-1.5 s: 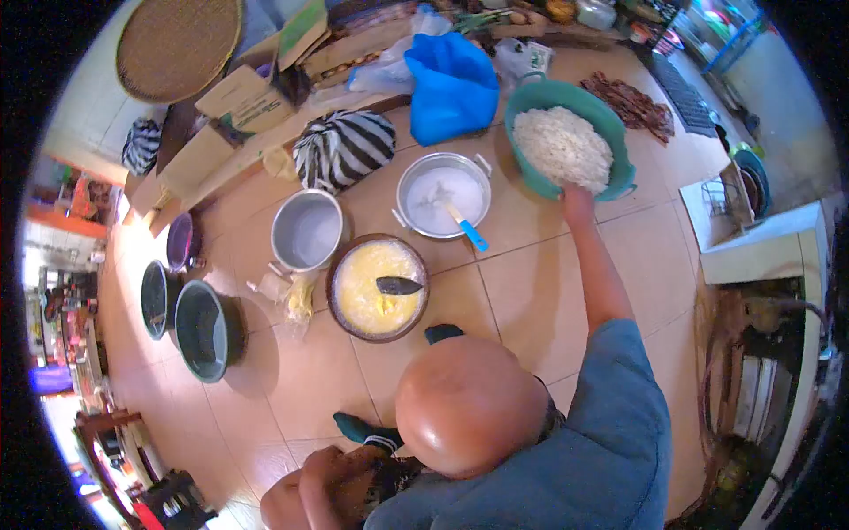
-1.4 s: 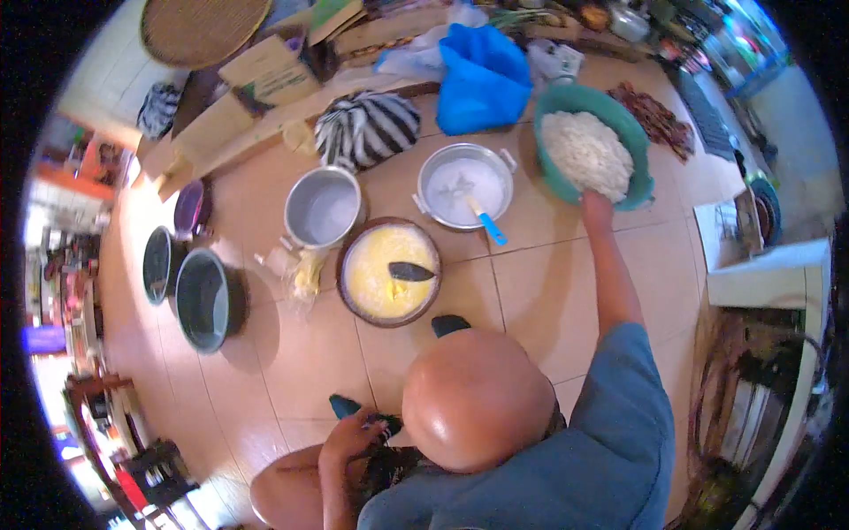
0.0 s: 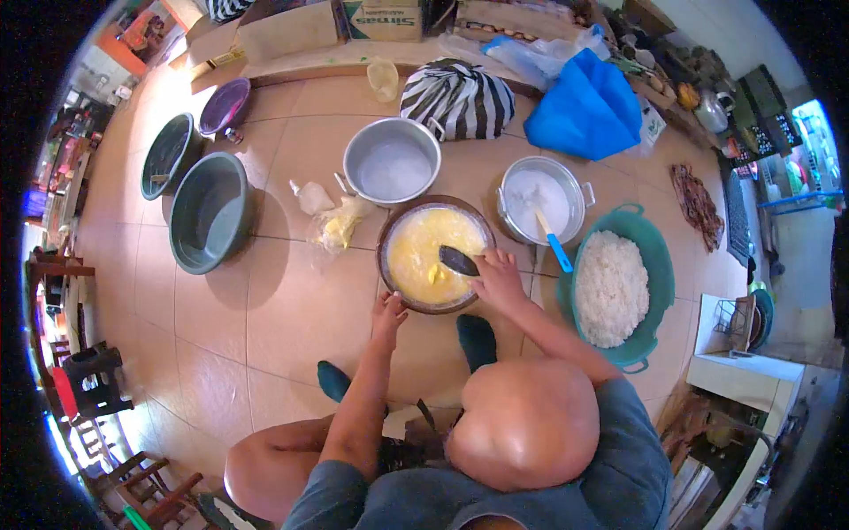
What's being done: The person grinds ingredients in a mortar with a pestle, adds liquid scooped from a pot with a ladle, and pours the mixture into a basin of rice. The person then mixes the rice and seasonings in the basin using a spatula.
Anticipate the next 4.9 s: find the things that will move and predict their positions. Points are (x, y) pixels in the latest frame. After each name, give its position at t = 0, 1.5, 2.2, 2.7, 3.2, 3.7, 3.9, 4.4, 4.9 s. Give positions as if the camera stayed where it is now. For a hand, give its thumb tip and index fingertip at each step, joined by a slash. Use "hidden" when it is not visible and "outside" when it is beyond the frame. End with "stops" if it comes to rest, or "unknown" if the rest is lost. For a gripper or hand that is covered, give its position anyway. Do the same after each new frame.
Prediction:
brown clay mortar: (436, 253) (432, 265) (524, 271) (601, 263) (622, 266) (636, 253) (650, 260) (671, 270) (672, 269)
dark stone pestle: (459, 261) (455, 261) (567, 256) (681, 307) (659, 335) (647, 333) (644, 332) (641, 312) (624, 280)
left hand: (396, 293)/(393, 290) (409, 307)/(407, 295) (461, 317)/(463, 297) (568, 290)/(564, 268) (600, 281)/(596, 245) (628, 234)/(632, 216) (650, 234)/(652, 217) (668, 247)/(678, 231) (668, 247)/(676, 233)
right hand: (473, 284)/(479, 262) (463, 274)/(467, 251) (591, 288)/(615, 264) (689, 328)/(708, 319) (671, 348)/(685, 345) (668, 355)/(666, 348) (665, 358)/(662, 347) (669, 334)/(670, 324) (650, 299)/(671, 292)

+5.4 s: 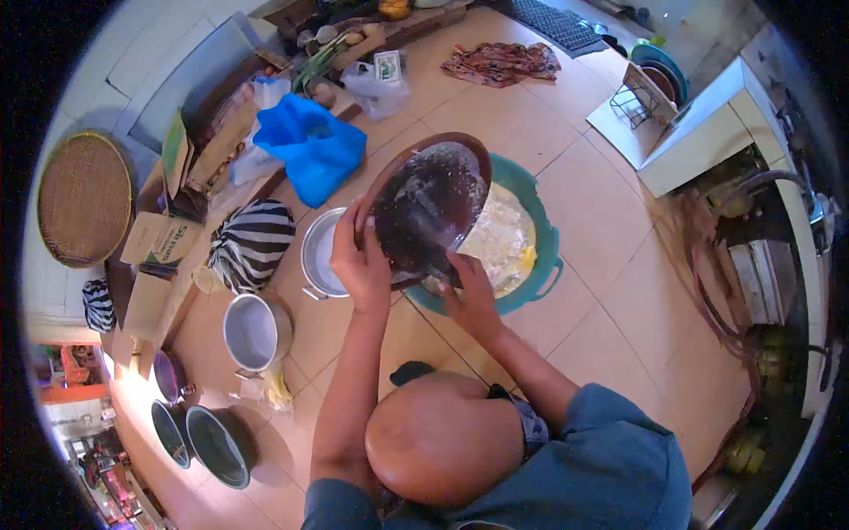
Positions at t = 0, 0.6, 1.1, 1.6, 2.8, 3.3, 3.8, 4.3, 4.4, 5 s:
brown clay mortar: (424, 211) (409, 215) (398, 217) (379, 222) (333, 302) (327, 369) (345, 350) (348, 341) (346, 342) (341, 344)
dark stone pestle: (439, 264) (488, 226) (479, 237) (494, 246) (366, 325) (324, 373) stops
cream ladle with blue handle: (363, 273) (363, 273) (363, 273) (363, 273) (363, 273) (363, 273) (363, 273) (358, 260) (358, 258) (348, 257)
left hand: (368, 221)/(359, 200) (354, 227)/(344, 208) (346, 234)/(337, 218) (328, 252)/(322, 243) (320, 365)/(321, 352) (326, 414)/(327, 403) (343, 392)/(342, 382) (341, 381)/(334, 374) stops
right hand: (450, 284)/(453, 253) (488, 244)/(503, 218) (475, 253)/(491, 228) (495, 256)/(504, 241) (363, 349)/(343, 320) (470, 251)/(476, 236) (381, 306)/(385, 273) (347, 262)/(356, 254) (346, 259)/(352, 252) (358, 285)/(342, 270)

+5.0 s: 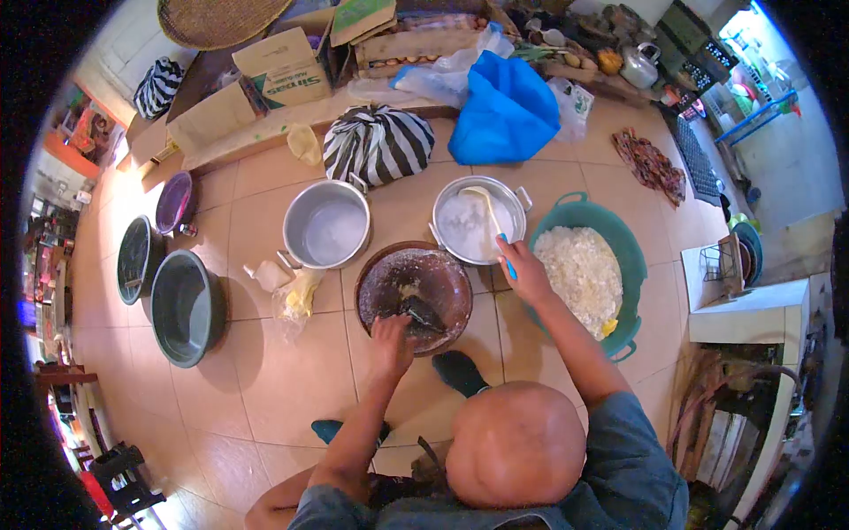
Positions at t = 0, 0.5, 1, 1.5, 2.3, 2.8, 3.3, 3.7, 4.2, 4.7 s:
dark stone pestle: (422, 314) (425, 312) (392, 306) (383, 314) (379, 317) (382, 314) (403, 294) (404, 325) (384, 328) (384, 338)
cream ladle with blue handle: (497, 231) (516, 234) (518, 254) (518, 253) (439, 287) (438, 290) (522, 237) (521, 238) (490, 235) (508, 253)
left hand: (410, 339)/(408, 319) (434, 322)/(442, 315) (391, 310)/(381, 298) (378, 325)/(367, 312) (383, 324)/(369, 314) (379, 319)/(369, 309) (394, 304)/(386, 292) (390, 332)/(384, 320) (370, 338)/(363, 328) (370, 347)/(364, 335)
right hand: (502, 261)/(501, 239) (519, 271)/(516, 249) (533, 276)/(535, 258) (556, 257)/(546, 252) (467, 306)/(462, 292) (474, 336)/(459, 322) (539, 276)/(537, 257) (528, 272)/(525, 254) (501, 259)/(503, 241) (542, 255)/(534, 251)

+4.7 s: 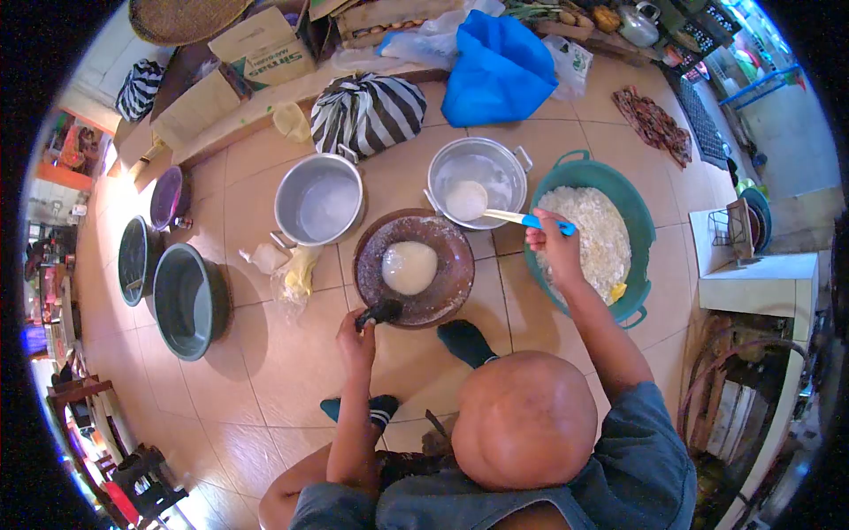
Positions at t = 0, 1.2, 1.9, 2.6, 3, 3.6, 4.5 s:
dark stone pestle: (381, 313) (364, 291) (376, 304) (402, 294) (396, 301) (402, 273) (397, 280)
cream ladle with blue handle: (508, 216) (428, 271) (436, 273) (515, 197) (522, 212) (510, 251) (470, 257)
left hand: (370, 323)/(363, 310) (363, 296)/(355, 287) (369, 312)/(361, 304) (394, 301)/(385, 293) (386, 310)/(377, 302) (392, 285)/(381, 279) (394, 290)/(381, 287)
right hand: (544, 217)/(536, 213) (454, 287)/(447, 274) (480, 308)/(464, 294) (525, 232)/(519, 215) (560, 212)/(550, 211) (558, 263)/(545, 255) (496, 303)/(492, 296)

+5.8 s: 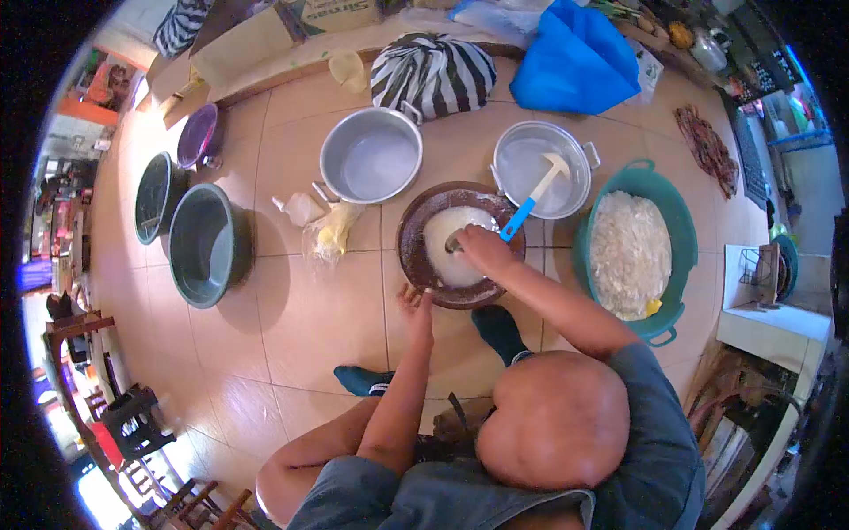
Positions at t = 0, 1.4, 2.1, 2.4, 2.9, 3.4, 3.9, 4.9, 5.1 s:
brown clay mortar: (462, 244) (484, 250) (613, 244) (642, 236) (644, 210) (638, 221) (524, 232) (377, 281) (337, 312)
dark stone pestle: (456, 244) (596, 258) (710, 307) (702, 312) (703, 329) (692, 311) (617, 278) hidden hidden
left hand: (425, 291)/(414, 285) (439, 321)/(443, 302) (579, 258)/(577, 249) (629, 225)/(619, 220) (655, 173)/(643, 159) (608, 202)/(604, 189) (481, 297)/(481, 277) (346, 297)/(339, 290) (227, 512)/(214, 498)
right hand: (459, 254)/(464, 243) (599, 281)/(612, 247) (710, 316)/(716, 311) (702, 320)/(707, 316) (699, 339)/(709, 335) (699, 321)/(698, 317) (626, 295)/(636, 259) (422, 285)/(414, 263) (390, 295)/(380, 271)

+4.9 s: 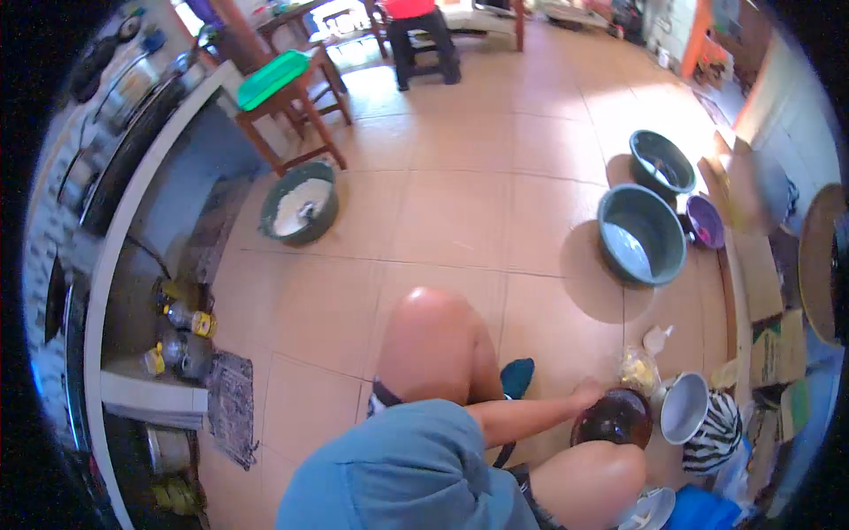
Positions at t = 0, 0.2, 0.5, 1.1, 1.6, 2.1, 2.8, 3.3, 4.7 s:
dark gray-green basin of rice: (299, 204) (299, 204) (299, 204) (295, 204) (305, 240) (329, 282) stops
black rice spatula: (304, 216) (304, 216) (304, 216) (304, 216) (304, 216) (333, 307) (309, 294) (305, 287) (291, 294)
left hand: (602, 391)/(602, 380) (526, 290)/(536, 266) (294, 231)/(292, 232) (312, 231)/(306, 225) (314, 286)/(312, 276) (341, 327)/(339, 328) (315, 327)/(311, 323) (292, 318)/(293, 326) (286, 315)/(295, 325)
right hand: (606, 456)/(621, 450) (628, 451)/(643, 443) (681, 417)/(697, 405) (610, 313)/(621, 302) (555, 297)/(561, 285) (330, 284)/(330, 277) (312, 293)/(319, 293) (318, 254)/(318, 248) (320, 293)/(322, 273)

